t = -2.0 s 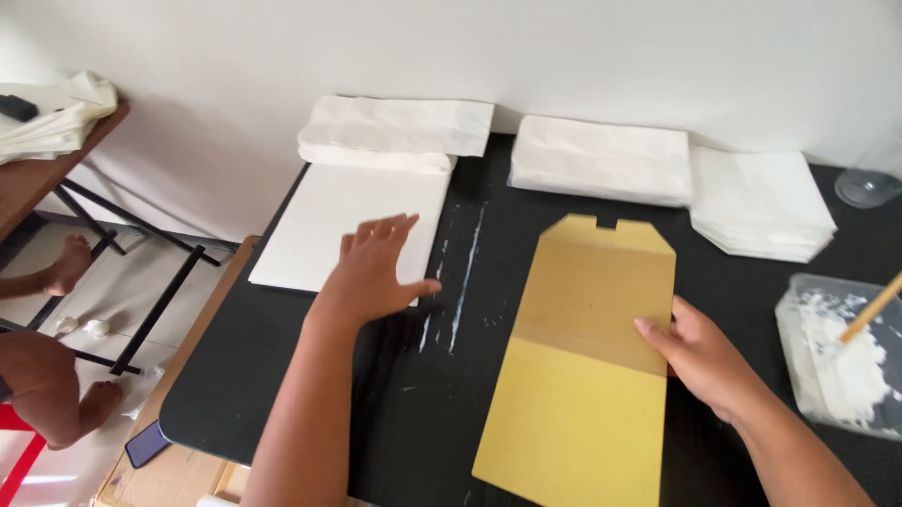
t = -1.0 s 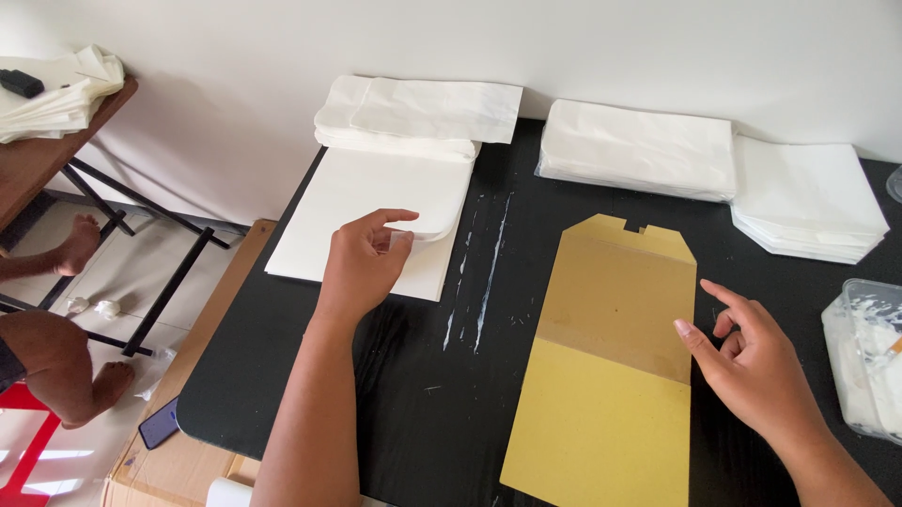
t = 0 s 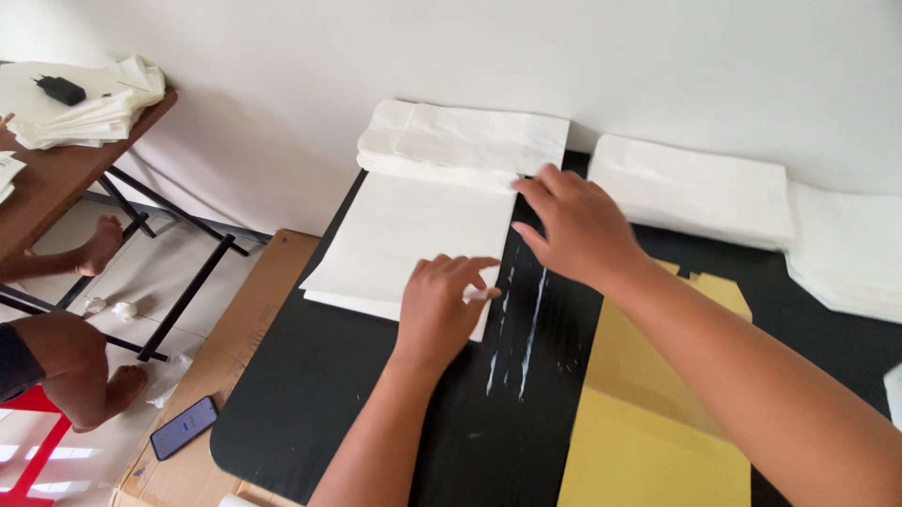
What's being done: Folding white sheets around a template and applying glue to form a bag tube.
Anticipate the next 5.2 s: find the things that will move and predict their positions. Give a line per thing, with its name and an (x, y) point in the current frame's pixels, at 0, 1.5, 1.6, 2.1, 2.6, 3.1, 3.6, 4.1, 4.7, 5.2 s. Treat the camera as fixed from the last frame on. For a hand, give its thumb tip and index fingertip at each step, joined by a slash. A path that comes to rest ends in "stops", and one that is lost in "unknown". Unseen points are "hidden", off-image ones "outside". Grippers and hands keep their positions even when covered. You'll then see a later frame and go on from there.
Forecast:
white paper sheet: (416, 239) (403, 215) (394, 214) (403, 292) (536, 479) outside (726, 311) (627, 386) (629, 399) (641, 355)
stack of folded white paper tubes: (458, 144) (445, 126) (443, 122) (454, 141) (463, 145) stops
left hand: (495, 295)/(497, 266) (399, 271)/(434, 247) (388, 273)/(426, 245) (412, 429)/(384, 357) (526, 343)/(534, 299) outside/(893, 264) (626, 239)/(596, 207) (568, 264)/(543, 252) (630, 282)/(570, 231) (560, 300)/(535, 265)
right hand: (522, 228)/(518, 193) (489, 147)/(463, 121) (492, 140)/(465, 114) (473, 192)/(470, 154) (788, 442)/(658, 419) (823, 381)/(755, 342) outside/(872, 330) outside/(795, 360) outside/(717, 372) outside/(685, 423)

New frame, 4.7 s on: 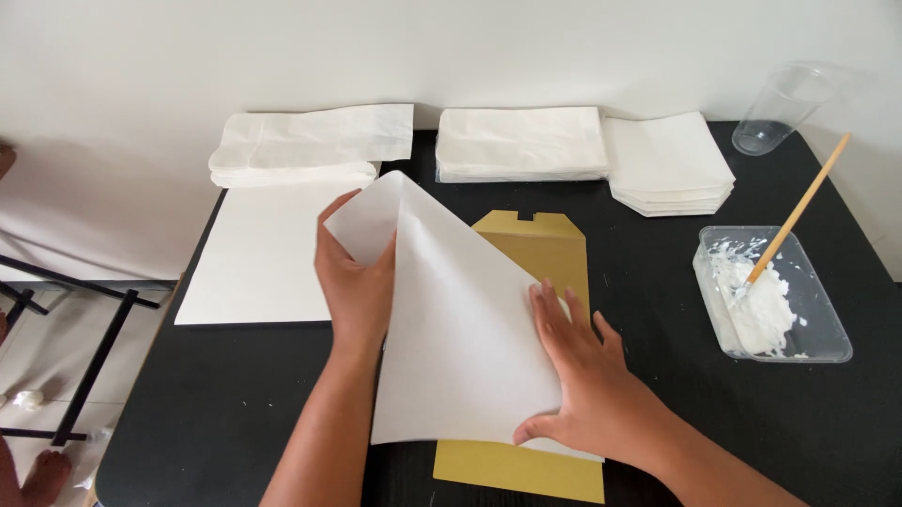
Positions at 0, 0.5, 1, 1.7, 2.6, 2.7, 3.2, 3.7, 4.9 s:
yellow cardboard template: (552, 268) (552, 268) (552, 268) (552, 268) (552, 268) (552, 268) (552, 268) (552, 268) (529, 398)
white paper sheet: (458, 331) (453, 290) (503, 300) (462, 329) (551, 294) (543, 309) (518, 297) (515, 292) (585, 263)
left hand: (411, 228)/(363, 196) (356, 257)/(322, 230) (431, 265)/(417, 246) (329, 267)/(303, 225) (371, 215)/(331, 188) (405, 224)/(360, 194) (412, 238)/(360, 192) (432, 239)/(368, 178) (504, 454)/(538, 425)
right hand: (510, 443)/(531, 290) (457, 456)/(486, 335) (482, 405)/(486, 332) (524, 479)/(509, 450) (724, 209)/(721, 211) (702, 213)/(704, 208) (637, 257)/(636, 238) (642, 251)/(618, 252) (718, 236)/(716, 228)

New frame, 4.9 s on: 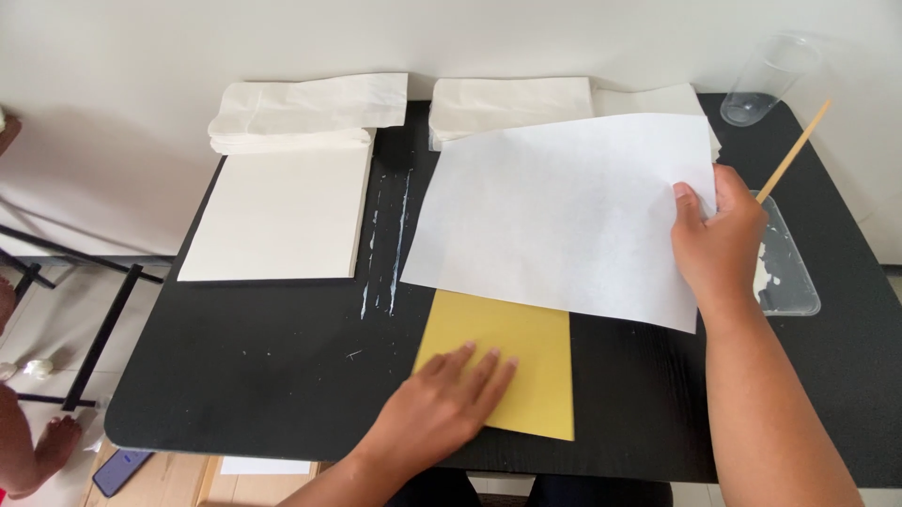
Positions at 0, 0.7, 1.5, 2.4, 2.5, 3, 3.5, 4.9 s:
yellow cardboard template: (502, 338) (380, 458) (450, 290) (347, 257) (353, 254) (472, 248) (504, 310) (499, 315)
white paper sheet: (561, 218) (541, 234) (564, 271) (536, 246) (530, 246) (577, 254) (514, 244) (512, 242)
left hand: (479, 391)/(510, 363) outside/(178, 498) (391, 456)/(380, 430) (298, 474)/(279, 419) (300, 463)/(291, 416) (446, 395)/(457, 365) (520, 453)/(519, 410) (503, 486)/(518, 398)
right hand: (684, 189)/(682, 182) (659, 200)/(662, 180) (560, 257)/(566, 217) (443, 279)/(449, 290) (438, 291)/(453, 303) (582, 238)/(568, 211) (588, 240)/(583, 212) (580, 238)/(575, 206)

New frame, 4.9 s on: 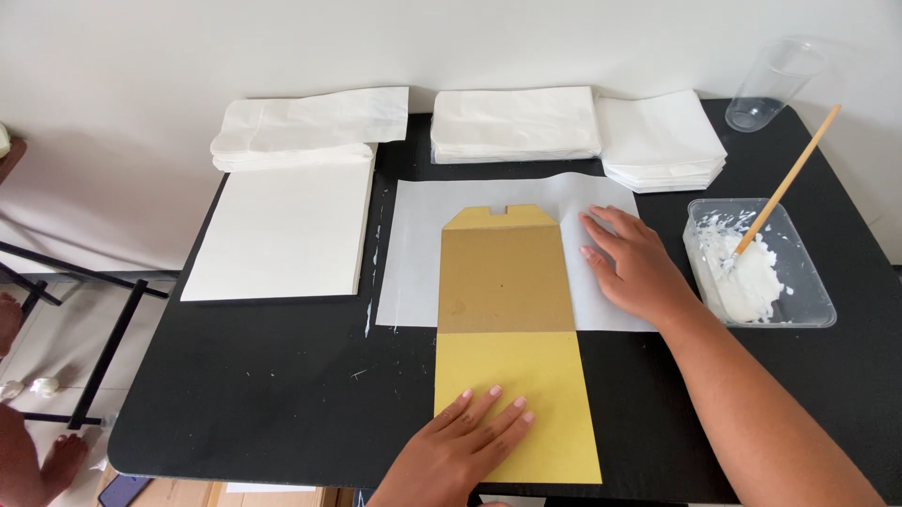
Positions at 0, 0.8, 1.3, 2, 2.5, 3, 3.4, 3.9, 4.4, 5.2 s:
left hand: outside/(530, 418) (464, 286)/(443, 233) (456, 274)/(434, 222) (452, 274)/(438, 232) (457, 281)/(440, 233) (446, 282)/(463, 250) (464, 314)/(461, 254) (445, 303)/(439, 244) (444, 297)/(446, 247) (454, 309)/(455, 251)
right hand: (589, 250)/(582, 217) (564, 244)/(555, 215) (546, 201)/(544, 190) (538, 208)/(538, 209) (548, 209)/(548, 184) (560, 256)/(558, 222) (567, 248)/(564, 220) (557, 263)/(556, 220) (564, 261)/(559, 219) (567, 261)/(560, 226)

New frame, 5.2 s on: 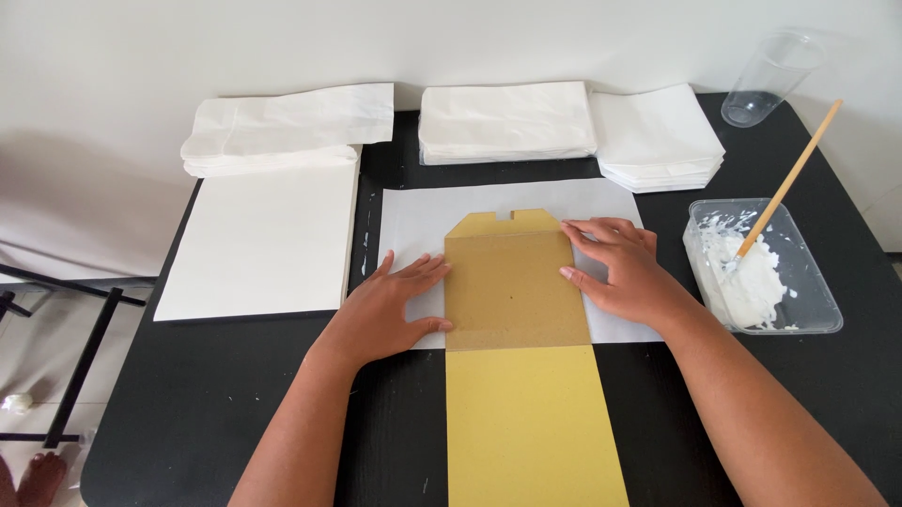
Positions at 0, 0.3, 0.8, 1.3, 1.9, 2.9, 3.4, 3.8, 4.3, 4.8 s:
white paper sheet: (516, 262) (516, 262) (516, 262) (516, 262) (516, 262) (541, 257) (515, 261) (508, 261) stops
left hand: (451, 327)/(450, 263) (454, 325)/(451, 262) (457, 321)/(450, 263) (457, 324)/(452, 264) (457, 324)/(453, 264) (526, 317)/(503, 233) (524, 316)/(503, 232) (510, 295)/(499, 233) (514, 297)/(509, 245) (514, 298)/(512, 249)
right hand: (567, 270)/(559, 232) (568, 267)/(561, 230) (568, 247)/(559, 213) (567, 233)/(558, 221) (567, 232)/(558, 219) (613, 236)/(647, 189) (563, 255)/(574, 204) (530, 271)/(530, 226) (528, 340)/(533, 252) (527, 386)/(539, 266)

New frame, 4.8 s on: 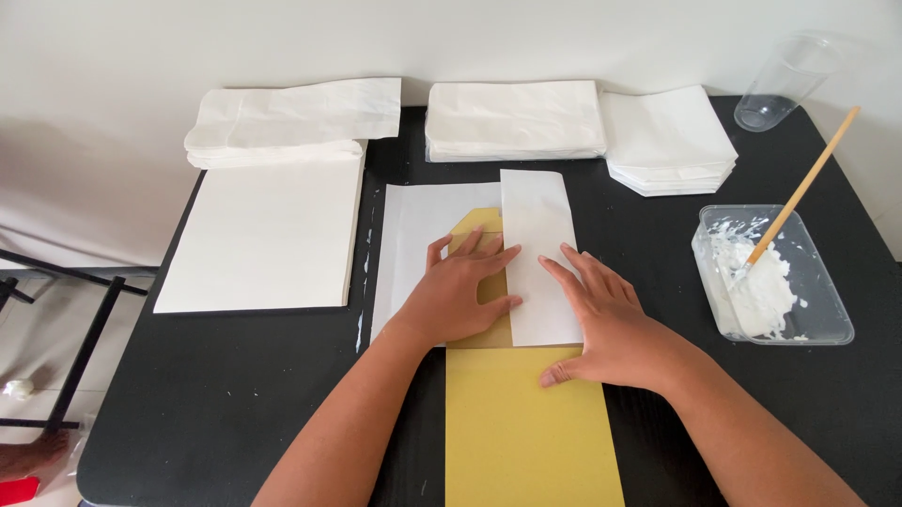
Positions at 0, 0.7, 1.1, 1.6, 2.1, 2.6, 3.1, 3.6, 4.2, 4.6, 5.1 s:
yellow cardboard template: (519, 355) (518, 354) (517, 355) (517, 354) (518, 351) (517, 349) (518, 350) (531, 366) (528, 387) (529, 364) (529, 361)
white paper sheet: (507, 265) (510, 262) (507, 262) (510, 264) (509, 263) (508, 261) (506, 261) (518, 276) (519, 267) (523, 277) (522, 254)
left hand: (518, 301)/(518, 251) (523, 286)/(504, 231) (512, 288)/(506, 225) (512, 289)/(511, 229) (510, 290)/(511, 232) (509, 289)/(510, 232) (509, 291)/(515, 244) (525, 304)/(523, 269) (588, 351)/(605, 301) (588, 237)/(587, 195) (598, 330)/(619, 277)
right hand: (529, 391)/(544, 269) (537, 385)/(558, 265) (548, 403)/(548, 274) (484, 482)/(480, 394) (484, 473)/(482, 388) (493, 448)/(495, 376) (529, 404)/(559, 337) (545, 421)/(579, 348) (543, 414)/(574, 356) (544, 413)/(579, 347) (546, 413)/(582, 349)

